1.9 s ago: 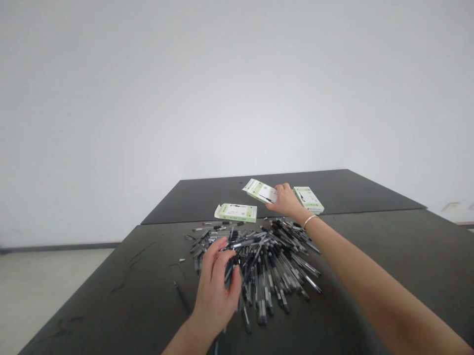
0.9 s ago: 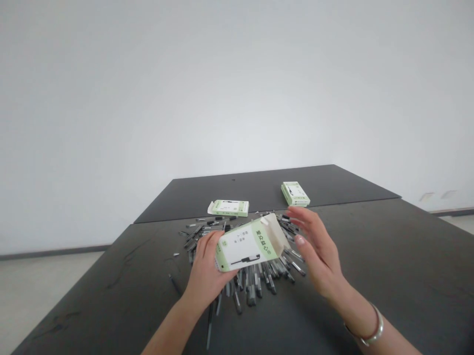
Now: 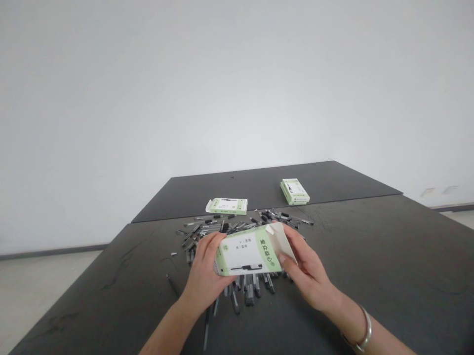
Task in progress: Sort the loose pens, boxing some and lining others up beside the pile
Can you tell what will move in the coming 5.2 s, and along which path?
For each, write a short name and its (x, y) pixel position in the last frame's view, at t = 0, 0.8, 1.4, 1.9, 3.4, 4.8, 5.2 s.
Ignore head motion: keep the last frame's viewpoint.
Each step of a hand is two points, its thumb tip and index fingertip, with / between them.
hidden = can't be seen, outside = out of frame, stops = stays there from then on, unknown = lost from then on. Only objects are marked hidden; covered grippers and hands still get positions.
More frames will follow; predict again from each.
right hand: (281, 254)/(276, 224) (285, 250)/(275, 233) (298, 244)/(288, 216) (281, 244)/(271, 223) (282, 237)/(269, 222) (277, 274)/(263, 230) (280, 275)/(261, 237)

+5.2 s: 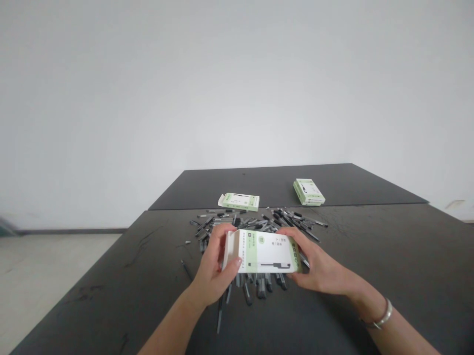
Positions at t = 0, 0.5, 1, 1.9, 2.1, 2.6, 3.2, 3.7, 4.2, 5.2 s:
green and white pen box: (268, 252) (269, 254) (267, 252) (266, 250) (266, 253) (268, 252) (266, 253) (266, 252) (263, 249) (298, 180)
left hand: (237, 257)/(234, 229) (224, 251)/(239, 233) (231, 242)/(235, 222) (233, 243)/(240, 224) (240, 252)/(238, 222) (238, 250)/(240, 228) (247, 262)/(237, 221) (256, 270)/(239, 221) (253, 263)/(238, 222) (234, 243)/(235, 234)
right hand: (295, 273)/(278, 235) (294, 273)/(277, 234) (294, 268)/(279, 233) (292, 268)/(277, 233) (292, 270)/(276, 234) (294, 271)/(278, 233) (290, 271)/(274, 234) (289, 272)/(277, 233) (289, 274)/(279, 231) (296, 189)/(313, 187)

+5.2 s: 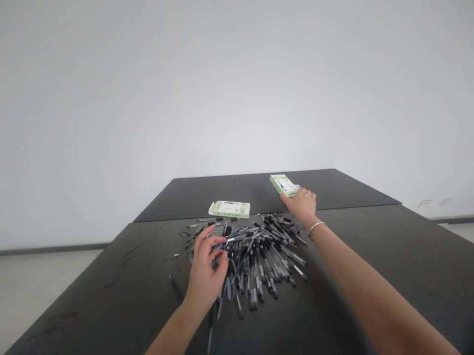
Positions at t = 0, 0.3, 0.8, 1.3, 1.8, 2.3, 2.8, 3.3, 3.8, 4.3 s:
green and white pen box: (285, 186) (272, 191) (276, 196) (277, 196) stops
green and white pen box: (230, 209) (230, 209) (230, 209) (230, 209) (230, 209) (230, 209) (230, 209) (230, 209) (226, 207) (226, 200)
left hand: (224, 252)/(225, 243) (222, 252)/(224, 244) (222, 251)/(224, 251) (222, 252)/(223, 252) (222, 252)/(221, 255) (222, 252)/(221, 256) (223, 252)/(222, 256) (222, 252)/(221, 256) (220, 254)/(220, 256) (218, 246)/(210, 229)
right hand: (284, 195)/(299, 193) (271, 199)/(284, 195) (272, 203)/(283, 198) (273, 203)/(279, 199) (282, 195)/(292, 189) (291, 200)/(303, 197) (292, 200)/(303, 196) (279, 195)/(291, 182) (235, 216)/(238, 201) (239, 213)/(240, 196)

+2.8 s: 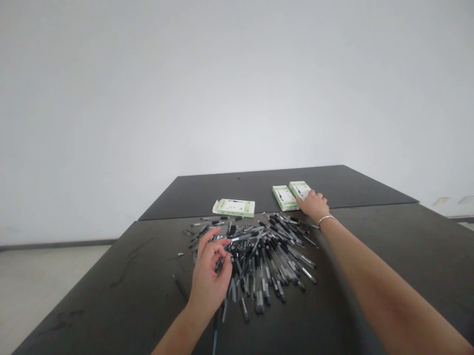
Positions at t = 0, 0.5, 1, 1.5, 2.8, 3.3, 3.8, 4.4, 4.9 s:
green and white pen box: (236, 207) (236, 207) (230, 206) (230, 200) (265, 264) (264, 266) stops
left hand: (227, 254)/(226, 259) (226, 255)/(225, 259) (224, 256)/(224, 259) (222, 248)/(213, 230) (229, 262)/(238, 242) (231, 271)/(227, 237) (229, 258)/(231, 234) (230, 258)/(233, 235) (230, 256)/(239, 239)
right hand: (299, 199)/(311, 194) (285, 194)/(298, 180) (239, 215)/(242, 200) (243, 212)/(245, 194) (286, 279)/(282, 242) (286, 279)/(282, 242) (285, 279)/(281, 244) stops

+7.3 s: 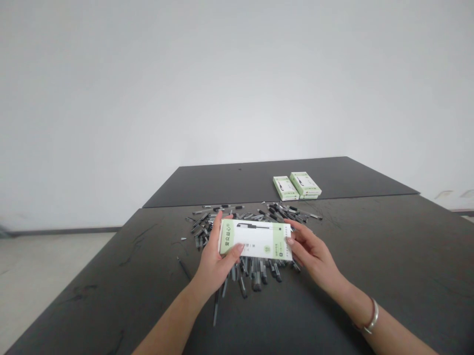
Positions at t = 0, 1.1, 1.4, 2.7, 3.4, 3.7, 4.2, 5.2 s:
green and white pen box: (256, 240) (255, 237) (256, 238) (258, 239) (257, 239) (256, 239) (265, 221) (287, 183)
left hand: (240, 242)/(220, 212) (235, 237)/(227, 216) (235, 237)/(228, 216) (229, 238)/(229, 217) (228, 236)/(230, 217) (227, 236)/(228, 216) (225, 236)/(218, 215) (225, 245)/(232, 236)
right hand: (289, 239)/(284, 224) (285, 240)/(280, 237) (283, 242)/(278, 238) (285, 242)/(277, 239) (285, 240)/(277, 238) (285, 240)/(276, 238) (289, 230)/(288, 232) (295, 187)/(294, 187)

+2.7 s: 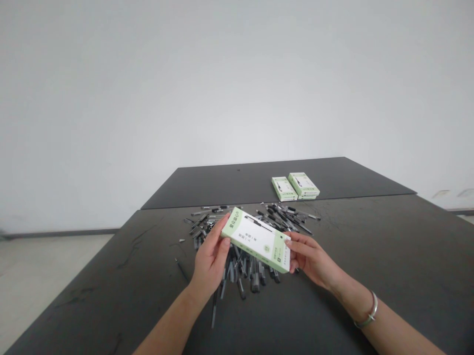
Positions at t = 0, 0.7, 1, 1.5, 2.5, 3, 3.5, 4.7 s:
green and white pen box: (256, 240) (256, 239) (255, 239) (264, 222) (285, 184) stops
left hand: (227, 238)/(228, 217) (226, 237)/(228, 218) (225, 236)/(226, 217) (223, 236)/(216, 215) (224, 246)/(231, 237) (221, 247)/(230, 244) stops
right hand: (284, 242)/(275, 239) (284, 241)/(275, 239) (283, 240)/(275, 239) (287, 230)/(287, 232) (293, 187)/(292, 187) (294, 188)/(295, 187) (292, 194)/(295, 192) (302, 225)/(303, 227)

